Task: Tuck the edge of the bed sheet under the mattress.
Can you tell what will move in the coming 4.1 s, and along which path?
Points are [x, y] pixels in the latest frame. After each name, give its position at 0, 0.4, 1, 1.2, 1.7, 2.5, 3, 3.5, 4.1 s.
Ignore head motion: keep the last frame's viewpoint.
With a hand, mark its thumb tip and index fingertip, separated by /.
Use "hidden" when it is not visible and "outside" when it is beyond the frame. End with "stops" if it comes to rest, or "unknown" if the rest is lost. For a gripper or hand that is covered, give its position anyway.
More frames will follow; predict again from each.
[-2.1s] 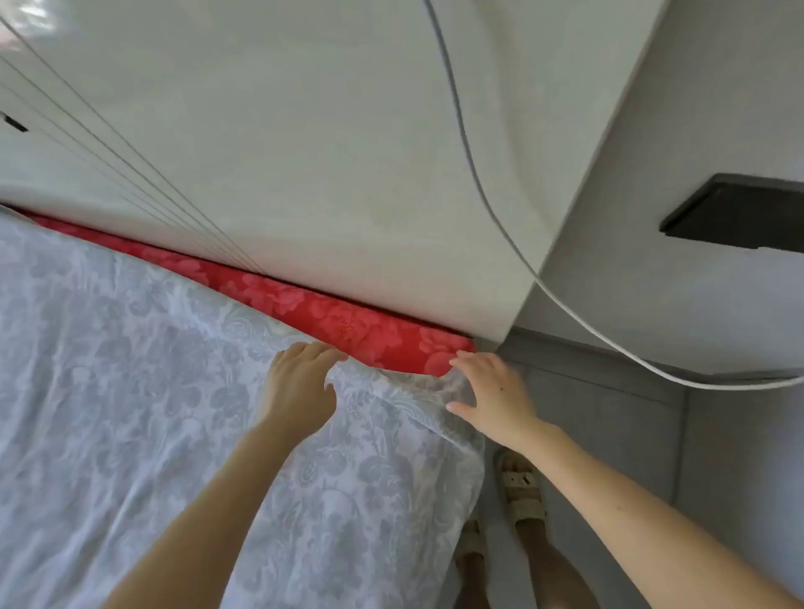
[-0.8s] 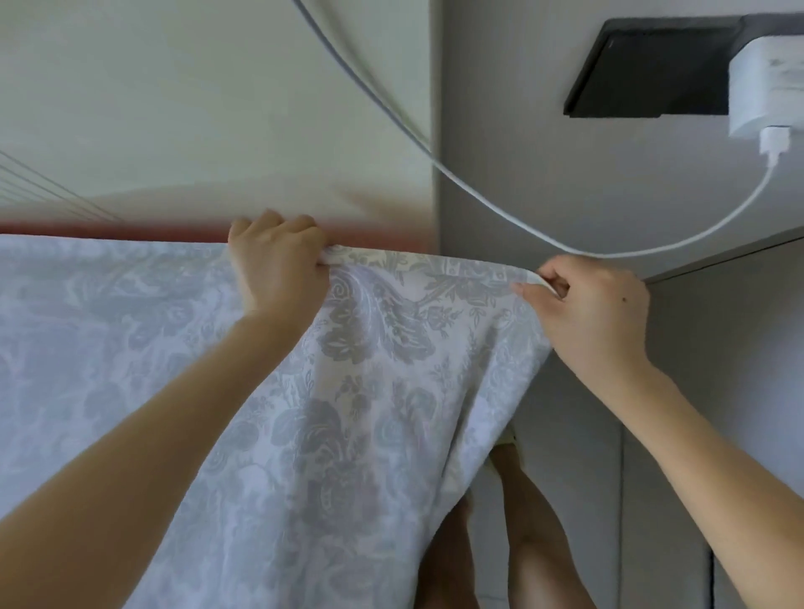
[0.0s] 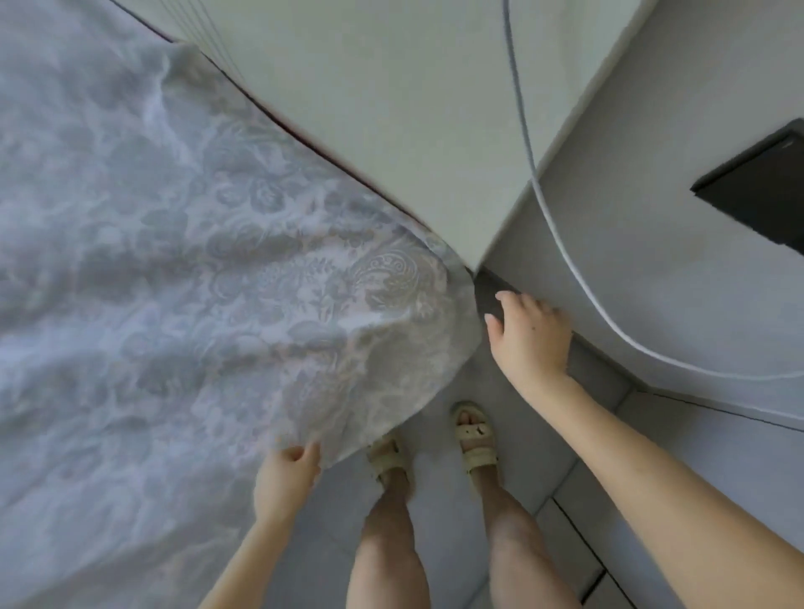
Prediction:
grey floral bed sheet: [195, 295] [110, 356] [108, 430] [88, 445] [93, 443] [152, 388] [149, 369] [114, 408] [139, 475]
left hand: [311, 441]/[318, 470] [268, 530]/[283, 535] [240, 535]/[261, 521] [238, 533]/[243, 532] [252, 583]/[271, 568] [314, 375]/[330, 376] [328, 364]/[356, 367] [303, 464]/[304, 461] [255, 556]/[266, 552]
right hand: [495, 314]/[505, 301] [377, 253]/[382, 223] [299, 405]/[276, 367] [322, 371]/[294, 394] [281, 407]/[289, 389] [406, 244]/[418, 245] [436, 265]/[442, 253] [280, 381]/[284, 362] [264, 493]/[225, 489]

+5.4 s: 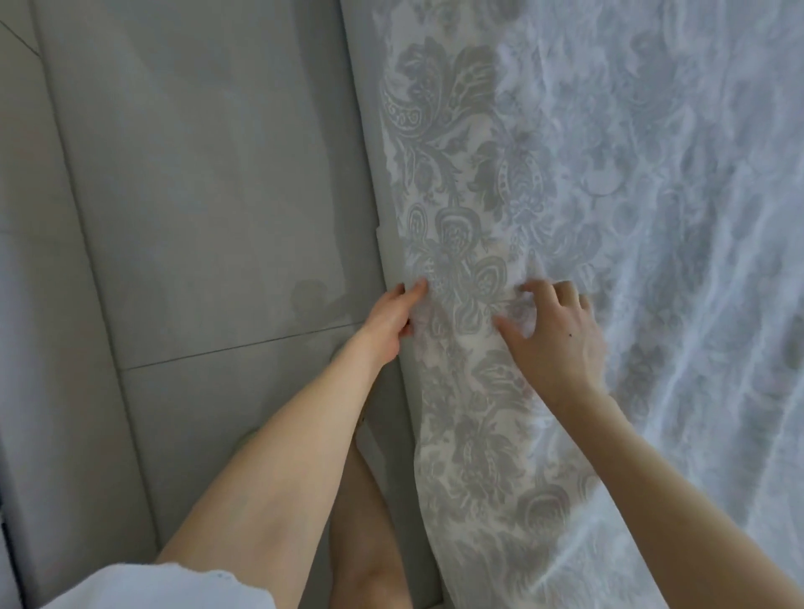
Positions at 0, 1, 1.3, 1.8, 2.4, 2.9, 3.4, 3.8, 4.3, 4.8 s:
grey floral bed sheet: [603, 264] outside outside outside outside outside outside outside outside outside
left hand: [427, 278]/[426, 287] [326, 2]/[314, 43] outside outside outside outside outside outside outside outside
right hand: [496, 312]/[522, 286] outside outside outside outside outside outside outside outside outside

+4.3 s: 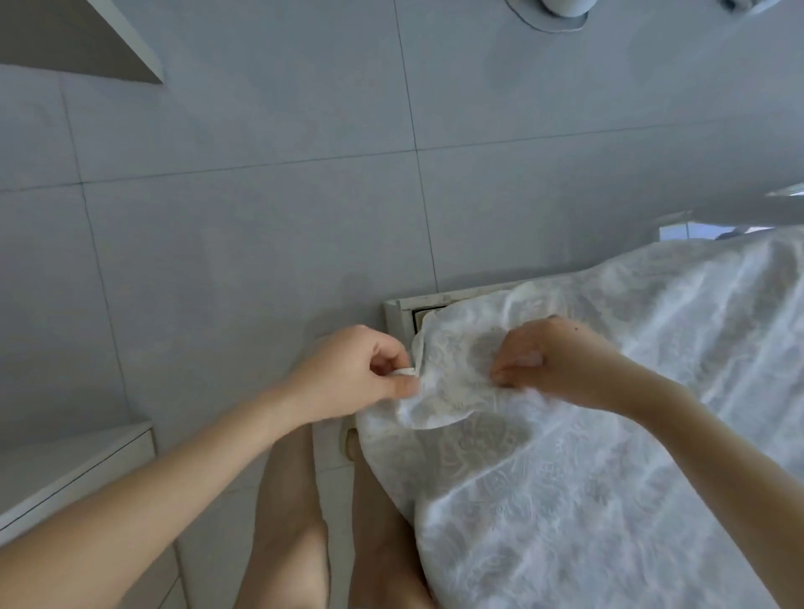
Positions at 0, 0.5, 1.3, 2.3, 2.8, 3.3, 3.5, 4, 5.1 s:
grey floral bed sheet: [603, 452] [579, 422] [721, 352] [623, 328] [659, 376] [676, 393] [684, 395] outside outside
left hand: [428, 388]/[406, 394] [425, 290]/[407, 316] [421, 201]/[409, 202] [346, 214]/[315, 186] [430, 266]/[406, 308] [386, 238]/[372, 266] [395, 237]/[380, 267] [424, 320]/[403, 337] outside
right hand: [492, 374]/[489, 378] [455, 294]/[466, 300] [512, 175]/[510, 189] [545, 152]/[558, 77] [488, 285]/[519, 308] [493, 263]/[495, 277] [489, 266]/[501, 253] [508, 401]/[537, 384] outside

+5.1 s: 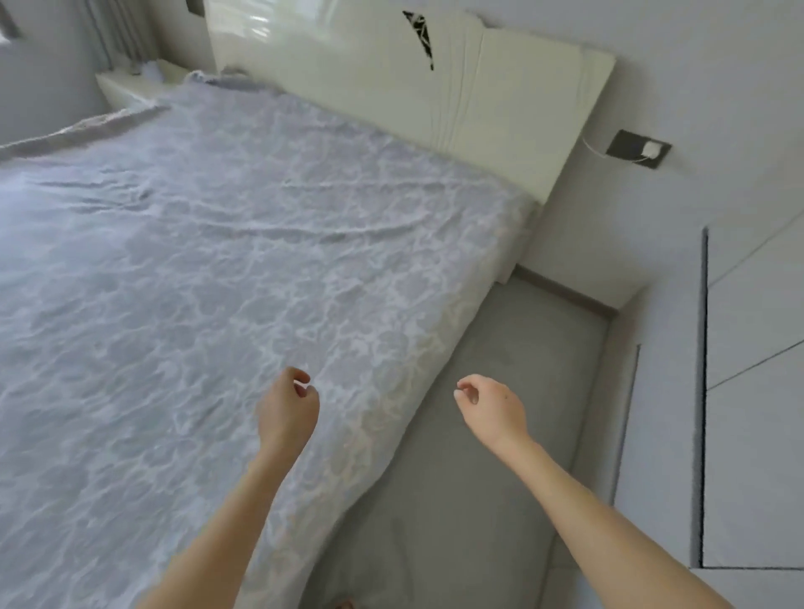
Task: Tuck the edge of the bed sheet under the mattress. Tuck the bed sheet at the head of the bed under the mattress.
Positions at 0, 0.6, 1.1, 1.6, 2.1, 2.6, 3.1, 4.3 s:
grey floral bed sheet: [226, 295] [226, 295] [226, 295] [226, 295] [226, 295] [491, 168] [485, 155] [483, 156]
red floral mattress: hidden hidden hidden hidden hidden [504, 157] [489, 145] [489, 142]
left hand: [306, 387]/[306, 378] [472, 192]/[469, 186] [537, 150]/[536, 146] [516, 182]/[513, 184] [514, 192]/[506, 198] [520, 161]/[515, 171] [517, 154]/[512, 168] [511, 168]/[512, 164]
right hand: [459, 387]/[458, 383] [566, 243]/[564, 245] [584, 196]/[579, 202] [536, 191]/[535, 198] [521, 196]/[524, 207] [518, 172]/[523, 185] [521, 152]/[523, 163] [516, 151]/[515, 160]

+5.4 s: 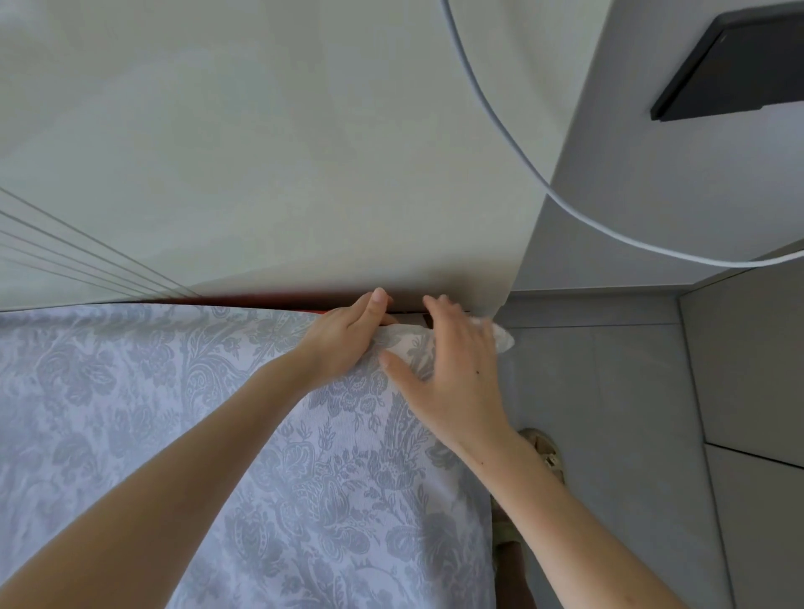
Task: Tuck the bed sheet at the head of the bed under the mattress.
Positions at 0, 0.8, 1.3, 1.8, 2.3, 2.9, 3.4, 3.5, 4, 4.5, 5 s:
grey floral bed sheet: [276, 458] [277, 462] [290, 463] [250, 485] [295, 455] [280, 446] [310, 443] [311, 441] [335, 462] [314, 459] [326, 461]
red floral mattress: [270, 303] [246, 311] [237, 314] [226, 341] [330, 301] hidden hidden hidden hidden hidden hidden
left hand: [381, 287]/[397, 299] [414, 287]/[436, 284] [441, 318]/[413, 332] [368, 318]/[380, 343] [447, 285]/[432, 310] [350, 307]/[341, 327] [374, 305]/[369, 313] [376, 303]/[366, 319] [506, 335]/[470, 338] [508, 331]/[470, 338] [505, 352]/[466, 349]
right hand: [385, 345]/[425, 298] [367, 351]/[400, 313] [453, 324]/[447, 326] [400, 358]/[357, 407] [441, 384]/[465, 320] [416, 383]/[445, 319] [431, 368]/[459, 321] [433, 368]/[459, 323] [505, 367]/[494, 358] [481, 331]/[433, 341] [514, 361]/[464, 368]

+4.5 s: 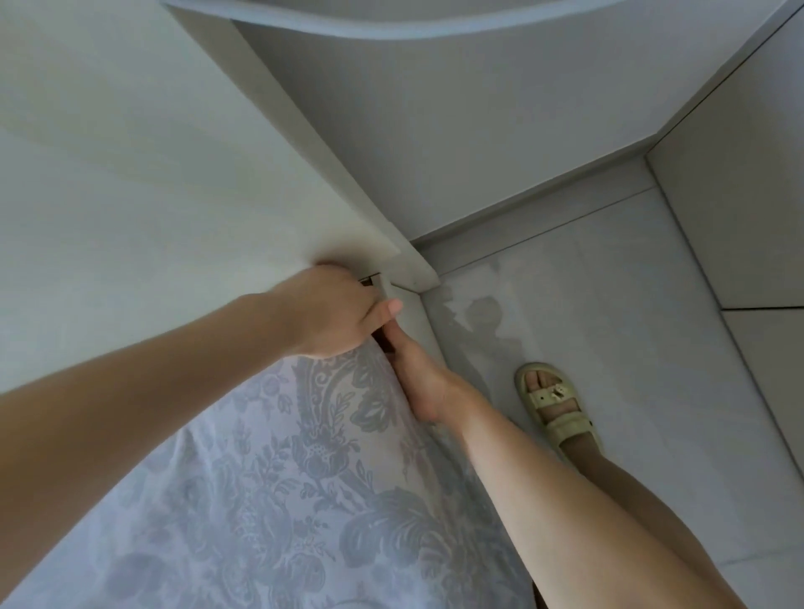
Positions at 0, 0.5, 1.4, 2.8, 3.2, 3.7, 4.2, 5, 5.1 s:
grey floral bed sheet: [289, 496] [297, 499] [297, 574] [335, 574] [342, 604] outside outside outside outside
left hand: [403, 294]/[364, 319] [416, 320]/[379, 328] [466, 429]/[426, 420] [481, 452]/[416, 444] [502, 465]/[457, 445] [513, 532]/[451, 521] [532, 537]/[465, 518] [538, 554]/[471, 509] [547, 552]/[481, 520]
right hand: [384, 301]/[337, 333] [448, 320]/[393, 349] [481, 512]/[463, 473] [463, 484]/[412, 512] [565, 554]/[515, 551] [510, 563]/[450, 561] [524, 550]/[469, 572] [484, 533]/[431, 535] [506, 533]/[441, 554]

